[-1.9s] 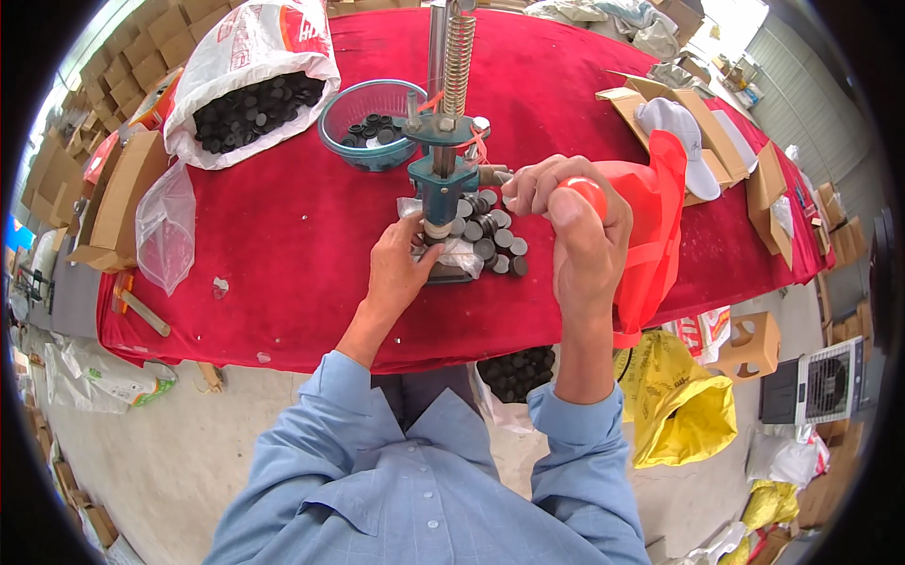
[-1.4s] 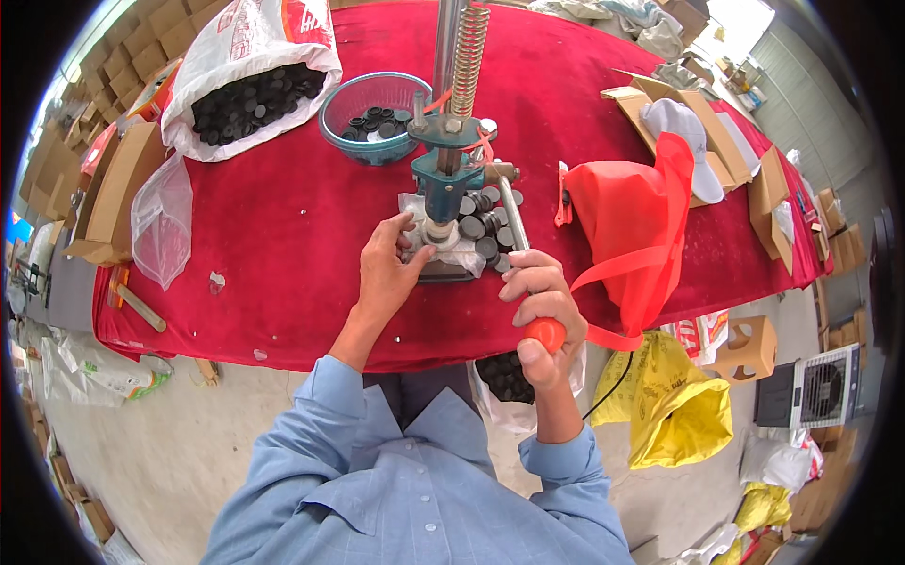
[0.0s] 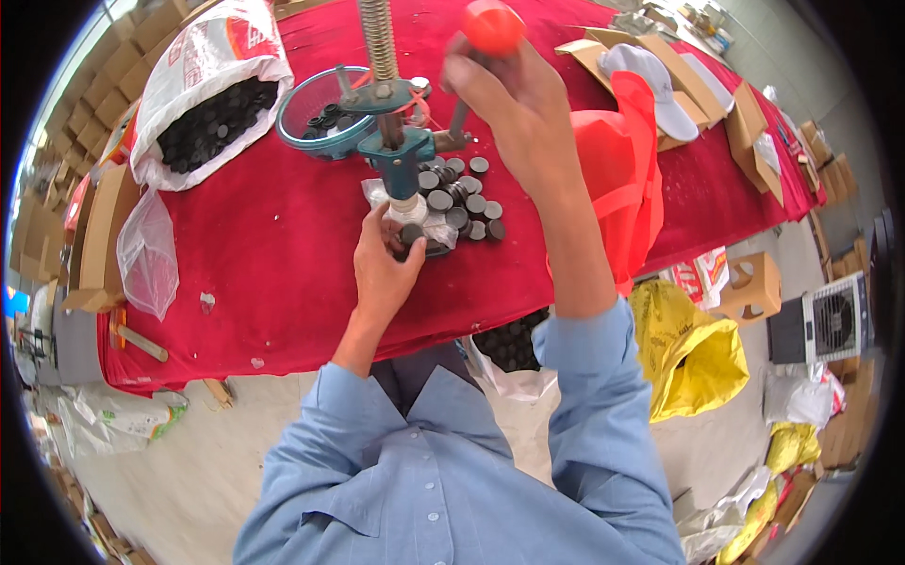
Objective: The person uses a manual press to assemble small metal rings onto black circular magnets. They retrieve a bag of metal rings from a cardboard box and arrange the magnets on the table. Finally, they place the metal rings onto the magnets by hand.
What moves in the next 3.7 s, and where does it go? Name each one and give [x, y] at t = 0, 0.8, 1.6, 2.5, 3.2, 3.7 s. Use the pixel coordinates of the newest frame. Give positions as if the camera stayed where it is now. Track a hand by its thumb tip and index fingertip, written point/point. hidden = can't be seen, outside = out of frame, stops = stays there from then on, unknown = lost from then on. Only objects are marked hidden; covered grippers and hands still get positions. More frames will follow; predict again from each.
black round magnet: [412, 234] [448, 269] hidden hidden hidden hidden
press lever with red ball knob: [468, 92] [451, 110] stops
large handful of black round magnets: [468, 215] [472, 224] [523, 260] [551, 279] [584, 299] hidden
small handful of black round magnets: [452, 174] [452, 174] [452, 174] [452, 174] [452, 174] [460, 203]
left hand: [421, 242]/[394, 207] [459, 289]/[438, 251] [527, 290]/[513, 222] [550, 308]/[545, 246] [586, 329]/[577, 265] [485, 284]/[486, 250]
right hand: [451, 76]/[451, 57] [417, 201]/[418, 173] [526, 246]/[527, 232] [556, 248]/[553, 228] [585, 271]/[575, 262] [443, 168]/[446, 139]

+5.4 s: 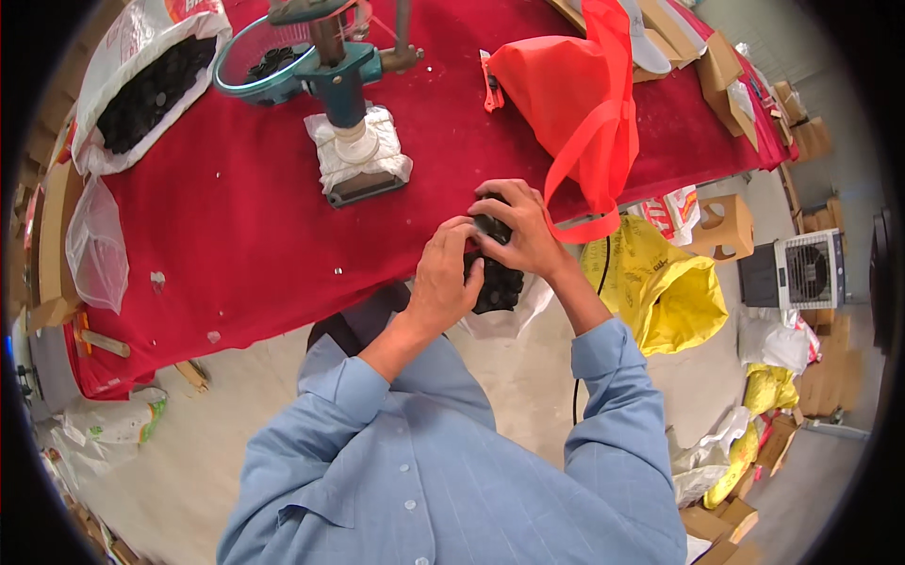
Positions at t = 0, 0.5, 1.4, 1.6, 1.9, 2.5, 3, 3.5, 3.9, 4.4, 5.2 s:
empty clear plastic bag: [96, 246] [96, 246] [98, 258] [102, 251] [100, 248] [115, 256] [123, 248] [144, 267] hidden [46, 255] [57, 266]
left hand: [475, 260]/[473, 230] [399, 253]/[397, 236] [119, 312]/[92, 318] [118, 300]/[84, 298] [107, 306]/[100, 289] [123, 197]/[130, 195] [91, 213]/[94, 215] [59, 298]/[60, 308] [100, 255]/[97, 249] [50, 266]/[59, 262] [70, 305]/[68, 306]
right hand: [482, 236]/[477, 210] [515, 245]/[508, 238] [259, 282]/[244, 268] [182, 263]/[168, 227] [110, 249]/[90, 209] [140, 236]/[124, 227] [207, 227]/[192, 191] [179, 227]/[186, 199] unknown

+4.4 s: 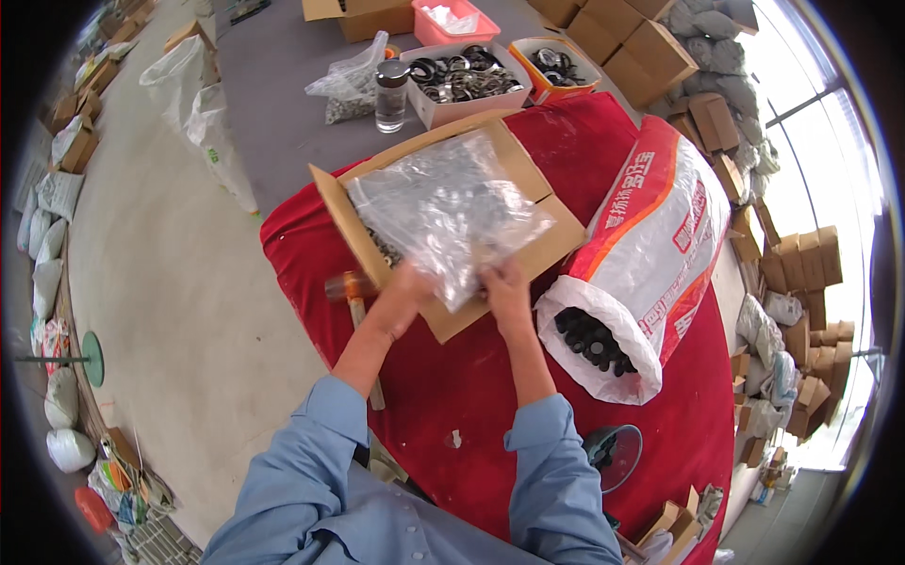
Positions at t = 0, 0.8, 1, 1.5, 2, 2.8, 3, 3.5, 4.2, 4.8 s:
empty clear plastic bag: [447, 212] [428, 202] [452, 191] [466, 180] [461, 175] [477, 170] stops
brown cardboard box: [445, 219] [436, 206] [446, 199] [441, 208] [441, 208] [448, 210] [445, 215] [440, 213] [443, 211] [444, 203]
clear bag of metal rings: [393, 221] [393, 221] [393, 221] [393, 221] [393, 221] [406, 222] [415, 224] [410, 226] [412, 222] [416, 219]
left hand: [445, 277]/[440, 245] [381, 242]/[374, 218] [411, 225]/[394, 200] [430, 192]/[405, 195] [434, 202]/[427, 205] [458, 283]/[439, 251] [463, 297]/[442, 262] [459, 298]/[442, 264] [460, 293]/[451, 272] [459, 290]/[449, 270]
right hand: [481, 272]/[483, 249] [539, 162]/[537, 150] [560, 154]/[557, 144] [465, 237]/[461, 208] [498, 225]/[488, 212] [439, 202]/[446, 188] [418, 181]/[424, 161] [410, 178]/[410, 150] [471, 249]/[470, 251] [459, 226]/[471, 218]

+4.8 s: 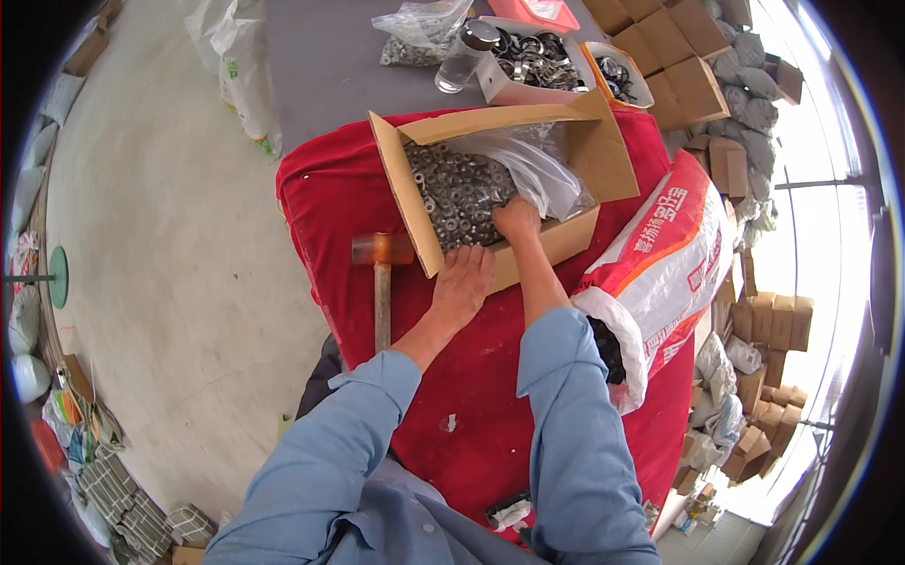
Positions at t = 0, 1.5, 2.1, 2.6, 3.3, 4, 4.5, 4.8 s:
empty clear plastic bag: [530, 162] [530, 162] [530, 162] [530, 167] [655, 253] stops
brown cardboard box: [498, 186] [460, 180] [485, 175] [503, 186] [503, 186] [484, 180] [490, 178] [546, 202]
clear bag of metal rings: [464, 195] [545, 165] [695, 413] [545, 400] [539, 399] [529, 394] stops
left hand: [491, 279]/[487, 257] [483, 289]/[491, 261] [471, 276]/[472, 245] [525, 207]/[531, 171] [386, 214]/[356, 174] [414, 85]/[395, 76] [479, 154]/[472, 128] [497, 260]/[493, 252]
right hand: [497, 211]/[508, 205] [591, 117]/[568, 139] [648, 408]/[601, 427] [519, 418]/[506, 428] [525, 403]/[514, 412] [518, 399]/[509, 408] stops

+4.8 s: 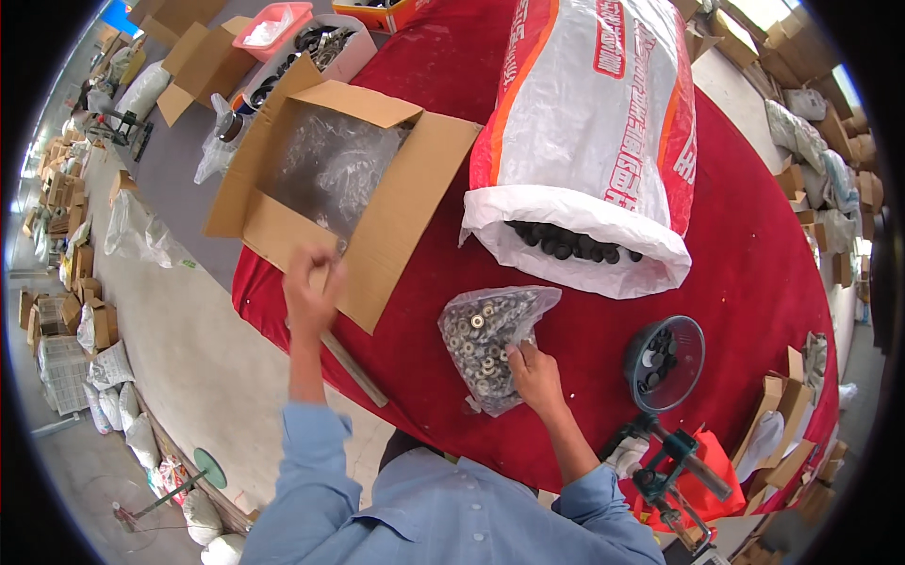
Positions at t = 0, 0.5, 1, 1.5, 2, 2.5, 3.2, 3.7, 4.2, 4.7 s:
brown cardboard box: [332, 184] [318, 179] [326, 173] [341, 183] [344, 180] [323, 228] stops
clear bag of metal rings: [491, 343] [493, 344] [493, 344] [491, 342] [493, 343] [461, 368] [474, 367] [487, 361] [525, 421] [536, 401]
left hand: [339, 264]/[332, 262] [351, 273]/[321, 225] [330, 220]/[289, 185] [373, 142]/[354, 112] [359, 178]/[340, 153] [421, 353]/[452, 353] [440, 346]/[447, 347] [432, 369]/[445, 368] [474, 415]/[505, 413] [479, 417]/[506, 425]
right hand: [510, 347]/[516, 359] [507, 344]/[515, 357] [511, 342]/[517, 355] [511, 341]/[517, 354] [520, 339]/[527, 352] [431, 413]/[442, 416] [477, 369]/[506, 338] [467, 318]/[484, 319] [550, 420]/[566, 433] [559, 355]/[583, 358]

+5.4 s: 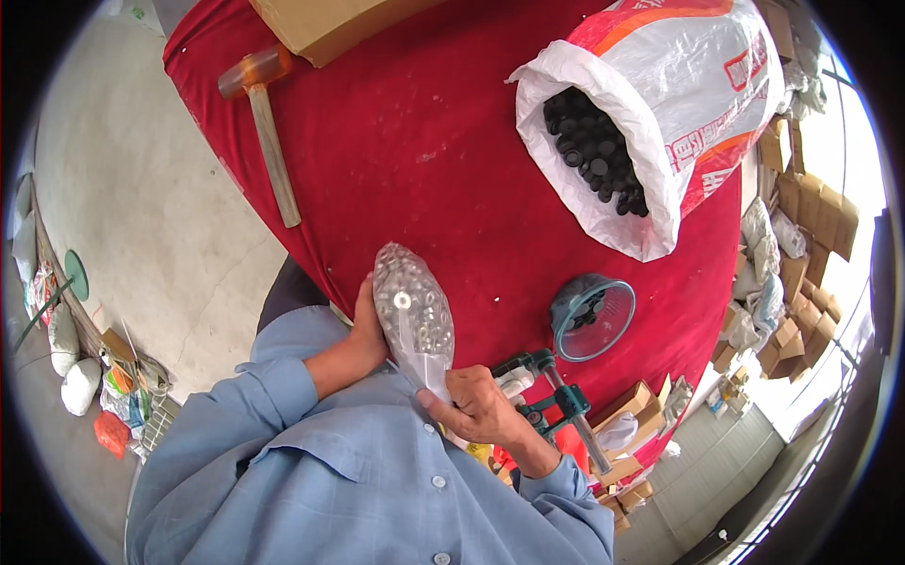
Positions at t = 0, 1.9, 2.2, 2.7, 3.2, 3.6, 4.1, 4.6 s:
clear bag of metal rings: [413, 318] [418, 100] [421, 107] [417, 106] [411, 115] [419, 144] stops
left hand: [371, 272]/[413, 273] [366, 161]/[358, 143] [413, 247]/[406, 229] [420, 177]/[398, 199] [407, 224]/[397, 228] [387, 268]/[402, 234] [382, 257]/[403, 233] [381, 214]/[401, 197]
right hand: [423, 392]/[454, 400] [419, 100]/[440, 129] [432, 102]/[442, 122] [498, 244]/[475, 254] [475, 341]/[477, 338] [451, 359]/[479, 348] [448, 357]/[475, 345] [454, 342]/[480, 341]

